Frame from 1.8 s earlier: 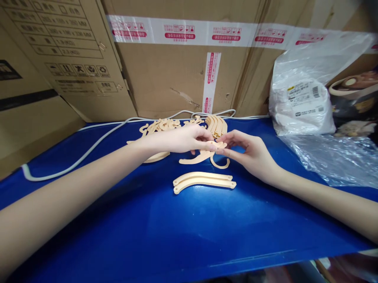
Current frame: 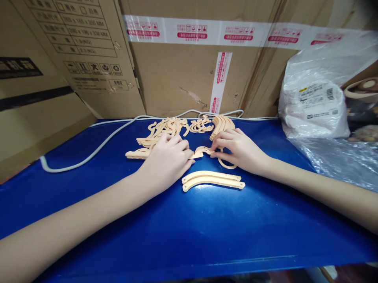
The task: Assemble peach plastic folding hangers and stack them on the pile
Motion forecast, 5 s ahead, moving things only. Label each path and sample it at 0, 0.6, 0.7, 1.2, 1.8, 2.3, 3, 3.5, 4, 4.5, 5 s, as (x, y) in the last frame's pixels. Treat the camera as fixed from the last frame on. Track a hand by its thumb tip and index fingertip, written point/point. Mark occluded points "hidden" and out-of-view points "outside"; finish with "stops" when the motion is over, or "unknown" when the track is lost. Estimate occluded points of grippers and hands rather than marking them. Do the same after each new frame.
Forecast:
peach plastic hanger hook: (226, 165) (226, 165) (226, 165) (226, 165) (226, 165) (228, 162) (233, 162) (229, 139) (223, 147) (222, 145) (220, 145)
curved peach hanger arm: (213, 180) (213, 180) (213, 180) (213, 180) (213, 180) (213, 182) (224, 175) (226, 175) (186, 149) (177, 163) (181, 168)
left hand: (193, 158)/(190, 157) (191, 165)/(191, 163) (191, 164)/(191, 162) (186, 164)/(195, 159) (200, 180)/(188, 179) (199, 183)/(190, 186) (206, 169)/(199, 171) (205, 158)/(203, 160) (195, 141)/(183, 163) (200, 166)/(185, 173) (204, 172)/(193, 175)
right hand: (211, 155)/(213, 152) (211, 153)/(209, 154) (211, 153)/(209, 154) (214, 153)/(211, 155) (224, 152)/(221, 153) (228, 150)/(229, 152) (223, 153)/(225, 155) (215, 158)/(217, 162) (212, 165)/(214, 168) (214, 156)/(217, 163) (216, 156)/(221, 166)

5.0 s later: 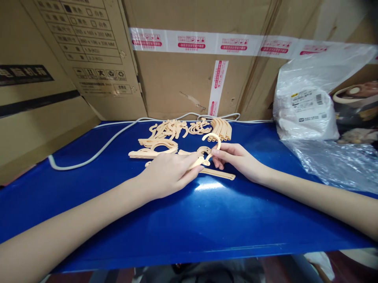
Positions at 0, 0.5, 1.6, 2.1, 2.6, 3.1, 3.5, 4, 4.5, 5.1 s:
curved peach hanger arm: (180, 166) (181, 165) (188, 171) stops
left hand: (200, 166)/(191, 170) (199, 168)/(191, 173) (201, 173)/(194, 178) (201, 177)/(195, 176) (201, 172)/(195, 176) (206, 171)/(204, 164) (200, 170)/(205, 164) (202, 169)/(205, 161) (199, 170)/(205, 161) (202, 171)/(207, 162)
right hand: (210, 152)/(215, 162) (215, 148)/(220, 157) (215, 154)/(214, 145) (215, 151)/(210, 141) (217, 151)/(212, 139) (216, 152)/(209, 139) (215, 153)/(208, 140) (215, 154)/(210, 140) (216, 152)/(211, 136) (216, 152)/(210, 134)

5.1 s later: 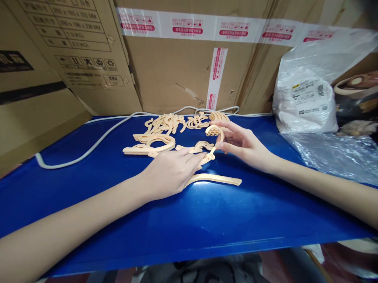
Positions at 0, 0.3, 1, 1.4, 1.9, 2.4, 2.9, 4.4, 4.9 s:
peach plastic hanger hook: (220, 139) (220, 139) (218, 142) (217, 141) (205, 129) (195, 128) (193, 130) (191, 132) (196, 136)
curved peach hanger arm: (187, 167) (186, 167) (186, 166) (184, 166) (173, 161) (173, 169) (171, 169) (169, 168) (172, 170)
curved peach hanger arm: (212, 178) (212, 178) (212, 178) (212, 178) (212, 178) (221, 163) (222, 177) (216, 161) (217, 162)
left hand: (201, 166)/(205, 157) (202, 165)/(205, 157) (198, 165)/(203, 156) (198, 164)/(202, 154) (201, 151)/(195, 157) (198, 150)/(189, 155) (197, 151)/(188, 153) (194, 146)/(194, 153) (198, 150)/(200, 158)
right hand: (216, 146)/(209, 126) (216, 146)/(208, 126) (216, 147)/(207, 129) (216, 146)/(207, 129) (207, 172)/(200, 156) (212, 159)/(211, 165) (219, 160)/(212, 164) (212, 165)/(214, 167) (209, 163)/(210, 161)

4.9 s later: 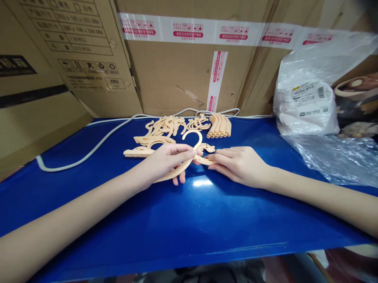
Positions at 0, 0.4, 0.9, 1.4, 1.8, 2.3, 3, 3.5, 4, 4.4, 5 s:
peach plastic hanger hook: (197, 139) (203, 142) (201, 140) (201, 139) (199, 137) (199, 139) (200, 142) (201, 142) (204, 144) (208, 151) (211, 155)
curved peach hanger arm: (173, 174) (175, 177) (176, 177) (176, 177) (174, 174) (175, 173) (176, 174) (175, 174) (169, 173) (162, 174) (163, 171)
curved peach hanger arm: (219, 165) (220, 167) (221, 170) (221, 170) (218, 168) (219, 167) (219, 167) (220, 166) (220, 161) (219, 159) (221, 158)
left hand: (199, 154)/(201, 162) (204, 158)/(207, 162) (202, 159)/(204, 166) (200, 156)/(207, 160) (198, 155)/(206, 158) (202, 155)/(206, 161) (206, 157)/(200, 167) (202, 158)/(199, 171) (200, 162)/(192, 177) (197, 168)/(183, 181) (207, 173)/(184, 185)
right hand: (210, 167)/(211, 164) (211, 170)/(213, 164) (211, 172)/(210, 168) (209, 172)/(215, 172) (206, 169)/(216, 173) (205, 168)/(219, 173) (206, 168)/(218, 173) (206, 169)/(219, 172) (203, 174)/(216, 166) (201, 177)/(216, 161) (202, 179)/(212, 151)

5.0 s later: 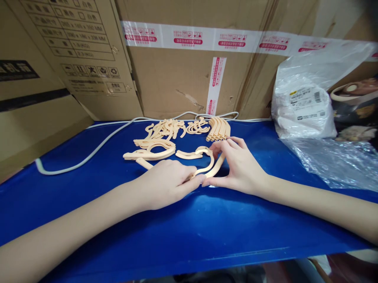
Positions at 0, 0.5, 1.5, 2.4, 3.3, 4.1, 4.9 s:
peach plastic hanger hook: (210, 160) (211, 162) (210, 163) (205, 156) (214, 149) (221, 146) (221, 150)
curved peach hanger arm: (162, 175) (164, 173) (166, 175) (180, 180) (201, 181) (218, 167) (224, 166)
curved peach hanger arm: (220, 162) (219, 162) (214, 161) (210, 152) (217, 142) (221, 139) (219, 145)
small peach hanger end clip: (196, 153) (196, 153) (196, 153) (196, 153) (196, 153) (199, 151) (186, 166)
small peach hanger end clip: (194, 156) (194, 156) (194, 156) (194, 156) (194, 156) (199, 154) (186, 171)
left hand: (206, 177)/(183, 189) (205, 177)/(186, 192) (201, 181)/(187, 192) (200, 187)/(190, 193) (202, 184)/(190, 189) (201, 172)/(204, 161) (201, 187)/(189, 178)
right hand: (201, 183)/(211, 155) (201, 192)/(208, 155) (203, 187)/(206, 157) (208, 168)/(211, 169) (224, 154)/(216, 154) (230, 148)/(223, 153) (226, 147)/(222, 153)

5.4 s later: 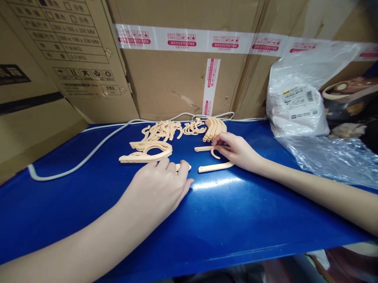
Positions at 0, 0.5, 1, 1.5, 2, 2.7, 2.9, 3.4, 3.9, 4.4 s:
peach plastic hanger hook: (216, 152) (215, 150) (214, 147) (215, 147) (215, 147) (215, 148) (214, 149) (211, 151) (209, 153) (209, 156)
curved peach hanger arm: (219, 166) (215, 167) (216, 168) (217, 168) (216, 165) (216, 168) (216, 169) (213, 170) (213, 173) (214, 173)
curved peach hanger arm: (214, 148) (212, 148) (214, 140) (217, 140) (216, 139) (216, 141) (215, 142) (212, 146) (211, 147) (210, 150)
small peach hanger end clip: (177, 167) (177, 167) (179, 167) (187, 159) (184, 166) (187, 170) (187, 173) (186, 175) (187, 177) (188, 178)
left hand: (189, 178)/(180, 170) (178, 171)/(171, 168) (177, 168)/(173, 175) (185, 159)/(183, 166) (190, 165)/(181, 176) (192, 174)/(180, 179) (191, 175)/(181, 179) (189, 173)/(179, 178) (190, 177)/(177, 180) (189, 177)/(175, 181)
right hand: (218, 147)/(214, 148) (207, 173)/(210, 166) (209, 174)/(207, 169) (208, 175)/(206, 167) (209, 172)/(203, 164) (208, 175)/(201, 167) (208, 176)/(200, 168) (205, 177)/(200, 172) (203, 179)/(199, 176) (205, 180)/(199, 178)

